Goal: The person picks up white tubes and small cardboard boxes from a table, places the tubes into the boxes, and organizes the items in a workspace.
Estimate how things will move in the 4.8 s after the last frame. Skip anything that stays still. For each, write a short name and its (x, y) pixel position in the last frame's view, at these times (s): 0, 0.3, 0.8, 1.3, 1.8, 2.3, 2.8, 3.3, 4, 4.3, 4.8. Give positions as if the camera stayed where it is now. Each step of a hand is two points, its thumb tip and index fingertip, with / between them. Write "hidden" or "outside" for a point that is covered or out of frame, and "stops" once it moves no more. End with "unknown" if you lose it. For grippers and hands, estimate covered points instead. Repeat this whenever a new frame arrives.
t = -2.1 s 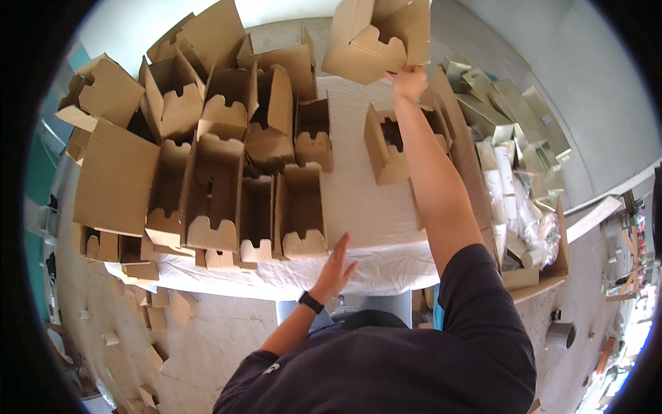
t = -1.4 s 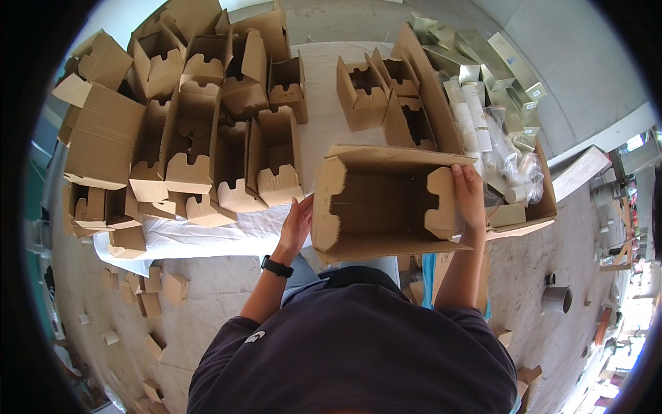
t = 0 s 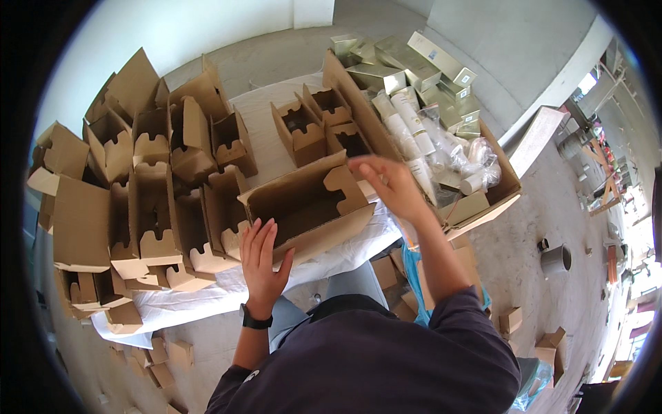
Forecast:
brown cardboard box with notched flaps: (305, 210) (307, 206) (307, 209) (307, 209) (278, 216) (294, 215) (308, 212) stops
long gold product box: (442, 58) (442, 58) (439, 59) (381, 88) (282, 176) (301, 172) (305, 211) (300, 223) stops
left hand: (283, 249)/(272, 226) (290, 251)/(283, 244) (293, 253)/(285, 245) (294, 252)/(286, 244) (296, 253)/(287, 244) (296, 254)/(287, 245) (295, 254)/(285, 245) (293, 255)/(283, 246) (295, 255)/(248, 223) stops
right hand: (366, 162)/(357, 161) (446, 53)/(460, 50) (446, 57)/(465, 70) (372, 153)/(362, 114) (308, 217)/(291, 179) (323, 210)/(310, 176) (361, 216)/(349, 187) (339, 189)/(335, 166) (380, 224)/(365, 192) (376, 230)/(366, 191) (373, 218)/(363, 193)

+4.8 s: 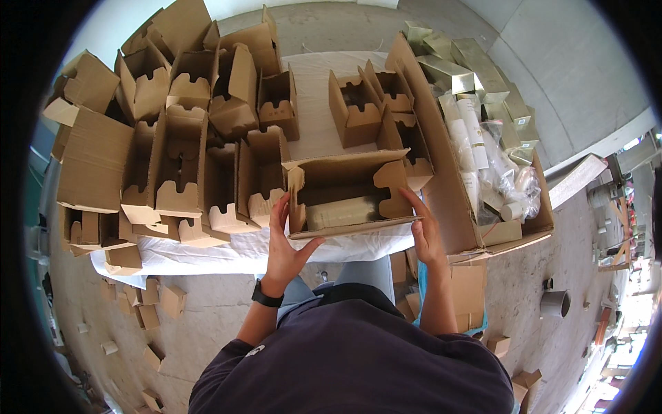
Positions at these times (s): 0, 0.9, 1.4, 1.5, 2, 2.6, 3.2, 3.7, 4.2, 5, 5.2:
brown cardboard box with notched flaps: (349, 195) (348, 198) (348, 197) (348, 196) (351, 207) (342, 196) (346, 197) (345, 199) (347, 199) (341, 229) (347, 198)
left hand: (322, 239)/(278, 195) (318, 239)/(287, 198) (310, 235)/(289, 200) (309, 235)/(289, 200) (321, 247)/(322, 224) (307, 233)/(277, 204) (314, 236)/(287, 196) (308, 228)/(277, 193) (310, 239)/(280, 209) (291, 259)/(273, 232) (280, 258)/(259, 226)

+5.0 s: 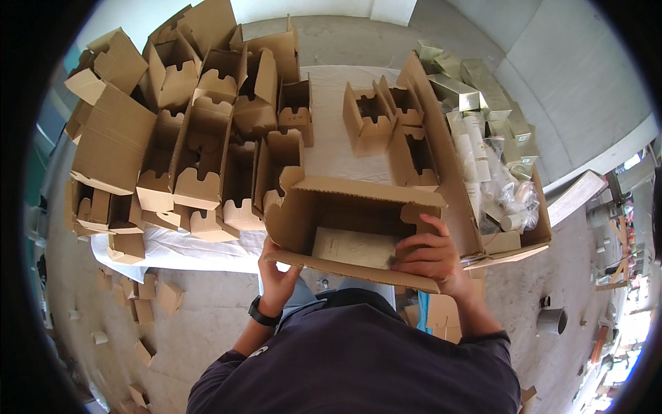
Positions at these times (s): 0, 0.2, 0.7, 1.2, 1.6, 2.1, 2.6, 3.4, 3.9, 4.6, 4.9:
brown cardboard box with notched flaps: (354, 228) (364, 196) (384, 14) (365, 57) (366, 51) stops
cardboard box with yellow tape: (273, 52) (273, 52) (273, 52) (273, 52) (273, 52) (274, 55) (289, 52) (294, 56) (290, 57) (294, 63) (293, 57)
left hand: (302, 255)/(286, 229) (294, 252)/(275, 220) (309, 296)/(310, 289) (297, 296)/(297, 292) (296, 296)/(297, 292) stops
right hand: (406, 275)/(400, 267) (422, 231)/(426, 217) (393, 10)/(404, 13) (362, 66)/(365, 68) (305, 40)/(308, 13) (299, 40)/(298, 33) (309, 40)/(312, 31) (310, 48)/(313, 43) (321, 41)/(318, 34) (300, 62)/(297, 48) (301, 48)/(298, 28)

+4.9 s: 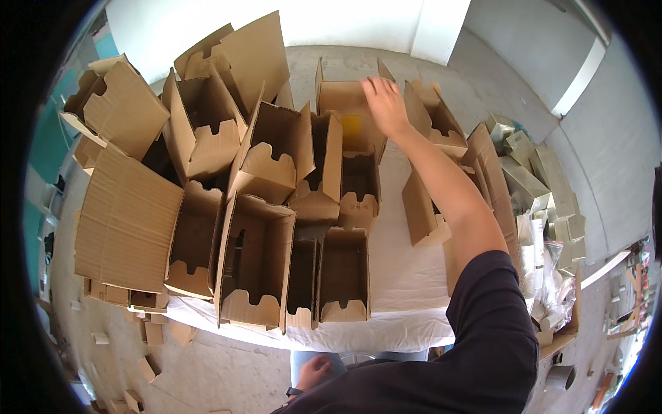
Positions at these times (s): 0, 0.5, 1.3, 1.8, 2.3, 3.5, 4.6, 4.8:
cardboard box with yellow tape: (352, 116) (341, 110) (367, 43) (502, 209) (445, 296) (420, 302) (427, 291) (423, 293)
long gold product box: (552, 176) (552, 176) (552, 176) (552, 176) (552, 176) (552, 176) (457, 288) (429, 279)
left hand: (329, 364)/(328, 358) (329, 364)/(328, 358) (331, 365)/(330, 360) (398, 374)/(375, 360) (400, 343)/(377, 305) (398, 321)/(373, 293) stops
right hand: (362, 105)/(361, 81) (362, 106)/(340, 76) (420, 11)/(432, 5) (589, 119)/(603, 110) (509, 288)/(525, 287) (539, 198)/(561, 183) (483, 317)/(509, 290) (442, 313)/(475, 284)

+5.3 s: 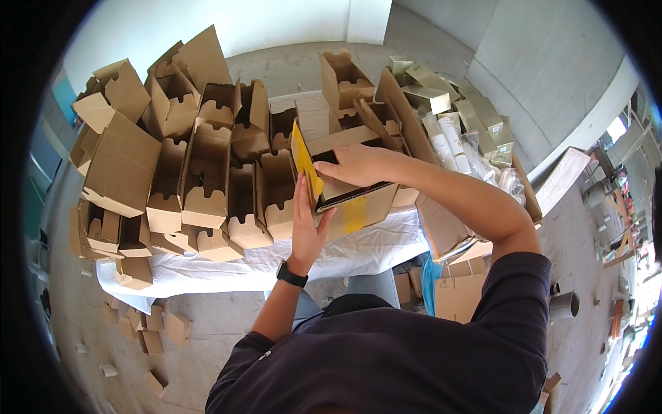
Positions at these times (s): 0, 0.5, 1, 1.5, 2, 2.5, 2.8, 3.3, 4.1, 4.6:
cardboard box with yellow tape: (349, 189) (354, 185) (349, 190) (352, 183) (356, 183) (352, 185) (356, 183) (349, 185) (352, 180) (350, 175)
long gold product box: (335, 170) (336, 180) (337, 189) (345, 186) (352, 184) (353, 179) (353, 176) (354, 170) (341, 172) (341, 172)
left hand: (332, 209)/(304, 176) (333, 206)/(306, 174) (332, 207)/(308, 174) (330, 205)/(306, 173) (329, 207)/(308, 175) (328, 209)/(308, 178) (326, 208)/(306, 178) (317, 206)/(300, 178) (322, 210)/(294, 179) (327, 216)/(293, 176)
right hand: (314, 166)/(342, 163) (321, 195)/(325, 194) (352, 194)/(324, 181) (345, 165)/(332, 143) (375, 175)/(349, 165) (360, 199)/(358, 190) (366, 189)/(356, 180) (359, 172)/(357, 169) (354, 132)/(346, 129) (408, 107)/(398, 101)

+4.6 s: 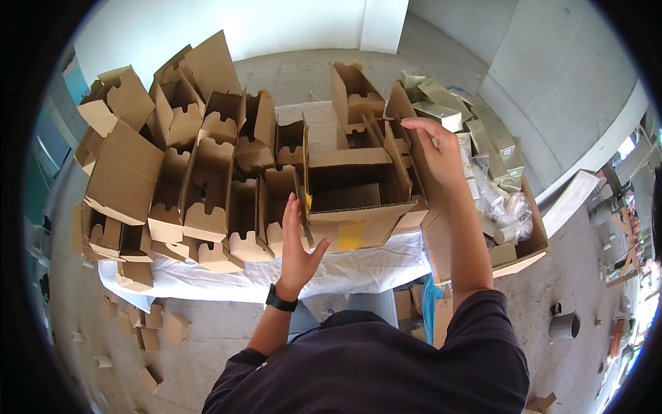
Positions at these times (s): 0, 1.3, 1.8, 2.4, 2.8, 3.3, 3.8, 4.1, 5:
cardboard box with yellow tape: (354, 199) (349, 202) (348, 200) (347, 197) (354, 196) (352, 196) (352, 195) (352, 197) (310, 30)
left hand: (328, 238)/(295, 198) (321, 223)/(302, 202) (316, 226)/(301, 207) (317, 227)/(293, 199) (314, 216)/(279, 188) (308, 215)/(292, 193) (330, 233)/(321, 204) (338, 237)/(320, 200) (290, 17)/outside
right hand: (417, 130)/(407, 123) (361, 165)/(353, 152) (395, 155)/(377, 163) (417, 217)/(390, 190) (390, 202)/(396, 194) (388, 203)/(388, 191) (385, 211)/(403, 190) (377, 222)/(394, 198) (331, 6)/outside

